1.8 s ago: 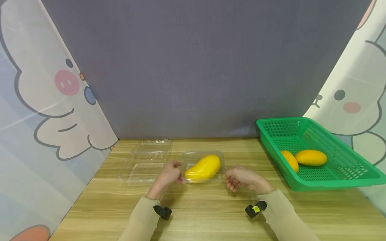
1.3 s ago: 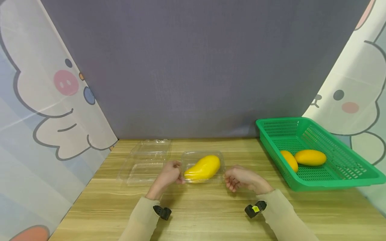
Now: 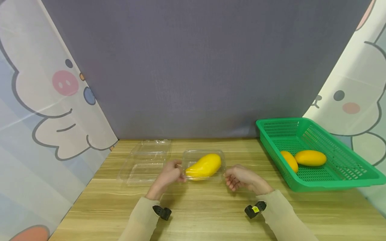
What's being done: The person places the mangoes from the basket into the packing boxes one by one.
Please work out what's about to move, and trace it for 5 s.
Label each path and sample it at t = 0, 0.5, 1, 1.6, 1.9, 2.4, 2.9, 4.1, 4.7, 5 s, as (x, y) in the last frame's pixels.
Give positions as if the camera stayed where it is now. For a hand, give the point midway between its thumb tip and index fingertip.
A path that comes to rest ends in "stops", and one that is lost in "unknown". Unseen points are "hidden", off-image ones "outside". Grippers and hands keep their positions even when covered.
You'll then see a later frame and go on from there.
closed clear plastic box: (204, 165) (204, 165) (204, 165) (206, 166) (207, 165) (211, 165) (218, 163) (232, 156) (237, 152) (238, 151)
long curved yellow mango: (205, 167) (205, 167) (205, 167) (207, 168) (208, 168) (210, 167) (217, 165) (230, 158) (235, 155) (237, 154)
left hand: (181, 170) (183, 172) (183, 172) (185, 172) (186, 172) (189, 173) (186, 171) (145, 161) (130, 162) (122, 162)
right hand: (226, 182) (227, 182) (227, 181) (230, 170) (211, 165) (202, 169) (209, 166) (225, 157) (231, 153) (233, 152)

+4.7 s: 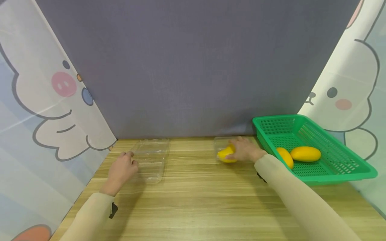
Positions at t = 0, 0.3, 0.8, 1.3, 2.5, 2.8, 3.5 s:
open clear plastic clamshell box: (147, 160) (147, 160) (147, 159) (149, 160) (161, 163) stops
left hand: (129, 161) (122, 162) (119, 163) (121, 167) (134, 169) (136, 170) (137, 171)
right hand: (228, 151) (231, 150) (233, 150) (233, 149) (239, 146) (243, 145) (262, 146)

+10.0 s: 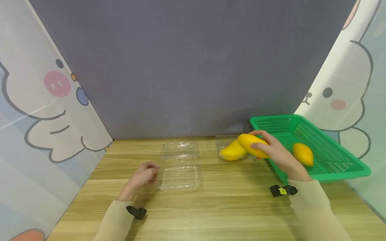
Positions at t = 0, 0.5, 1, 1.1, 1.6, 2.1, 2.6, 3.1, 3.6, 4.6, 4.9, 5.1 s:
open clear plastic clamshell box: (180, 165) (182, 165) (184, 165) (185, 165) (187, 165) (188, 165) stops
oval yellow mango: (253, 146) (244, 148) (235, 147) (233, 147) (224, 148) (218, 149) (206, 155) (196, 162) (192, 169) (186, 175) (184, 174) (182, 174)
left hand: (155, 172) (157, 172) (160, 172) (160, 172) (162, 173) (165, 173) (165, 173) (165, 174) stops
right hand: (252, 141) (243, 143) (232, 143) (230, 142) (221, 143) (215, 145) (202, 152) (190, 163) (186, 170) (178, 176) stops

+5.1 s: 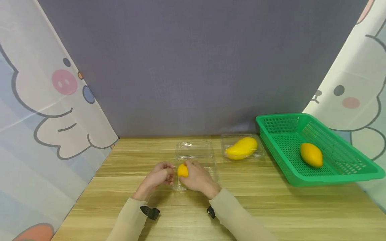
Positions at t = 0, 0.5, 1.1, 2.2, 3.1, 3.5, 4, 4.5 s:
right hand: (180, 173) (179, 173) (180, 171) (195, 158) unknown

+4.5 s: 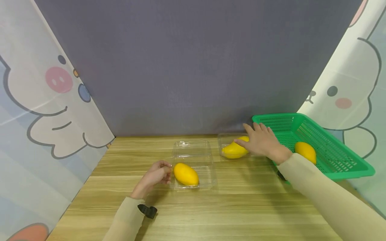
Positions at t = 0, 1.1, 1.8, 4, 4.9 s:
oval yellow mango: (306, 153) (306, 153) (306, 153) hidden (292, 147)
right hand: (241, 133) (269, 120) (286, 122) unknown

